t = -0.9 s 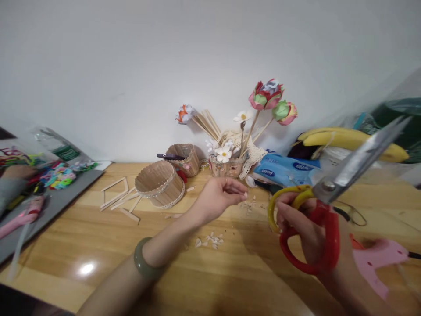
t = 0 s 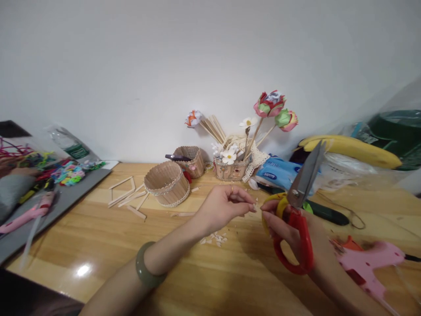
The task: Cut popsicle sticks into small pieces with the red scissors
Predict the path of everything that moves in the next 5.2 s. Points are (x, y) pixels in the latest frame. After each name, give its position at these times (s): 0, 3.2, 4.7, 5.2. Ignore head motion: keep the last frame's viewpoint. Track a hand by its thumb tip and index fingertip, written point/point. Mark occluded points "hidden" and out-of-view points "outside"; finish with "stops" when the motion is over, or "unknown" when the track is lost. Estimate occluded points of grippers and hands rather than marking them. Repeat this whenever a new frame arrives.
long popsicle stick: (184, 213) hidden (187, 190) (185, 193)
left hand: (254, 207)/(253, 205) (228, 205)/(229, 191) (183, 212)/(188, 213) (184, 209)/(190, 208)

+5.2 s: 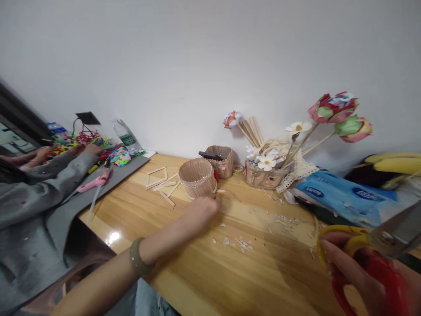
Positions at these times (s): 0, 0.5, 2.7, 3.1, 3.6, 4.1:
red and yellow scissors: hidden (377, 249) (367, 251) (362, 258) (354, 257) (361, 254)
short popsicle stick piece: (221, 191) hidden (306, 239) (301, 242) stops
long popsicle stick: (215, 192) hidden (215, 210) stops
left hand: (210, 207)/(216, 208) (229, 198)/(228, 204) (307, 244)/(306, 232) (302, 238)/(300, 234) (289, 236)/(293, 247) (269, 198)/(266, 214)

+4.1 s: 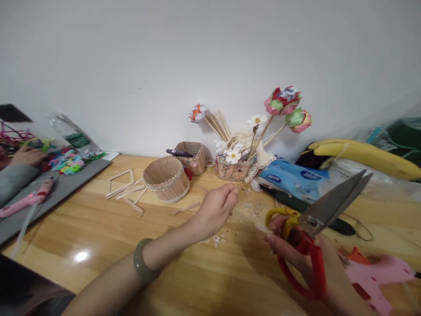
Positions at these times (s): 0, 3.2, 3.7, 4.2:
red and yellow scissors: (306, 228) hidden hidden (271, 229)
short popsicle stick piece: (262, 228) (249, 204) (247, 203) (247, 197)
left hand: (236, 190)/(233, 206) (258, 210)/(249, 210) (255, 209)/(247, 210) (247, 194)/(251, 193)

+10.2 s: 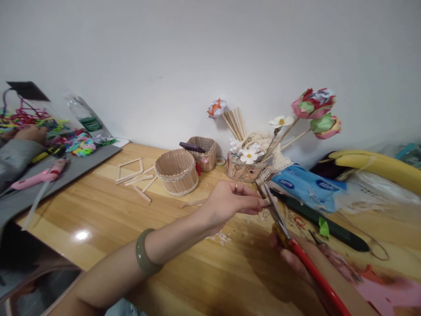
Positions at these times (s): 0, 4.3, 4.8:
red and yellow scissors: (284, 233) (254, 235) (255, 229)
left hand: (276, 205)/(264, 203) (242, 215)/(244, 215) (242, 215)/(243, 215)
right hand: (281, 251)/(272, 240) (246, 229)/(263, 274) (251, 242)/(250, 254)

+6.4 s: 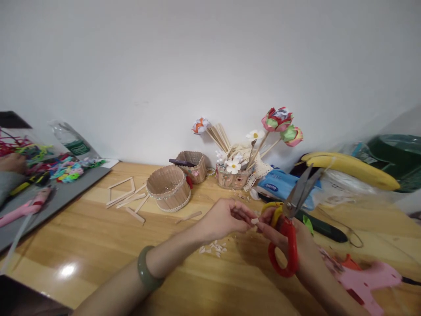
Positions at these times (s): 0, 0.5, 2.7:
red and yellow scissors: (287, 213) (286, 215) (264, 229)
short popsicle stick piece: (255, 221) (255, 223) (247, 199)
left hand: (252, 229)/(257, 222) (254, 225)/(254, 225) (250, 198)/(245, 199)
right hand: (255, 221)/(263, 224) (250, 225)/(260, 226) (249, 243)/(259, 252)

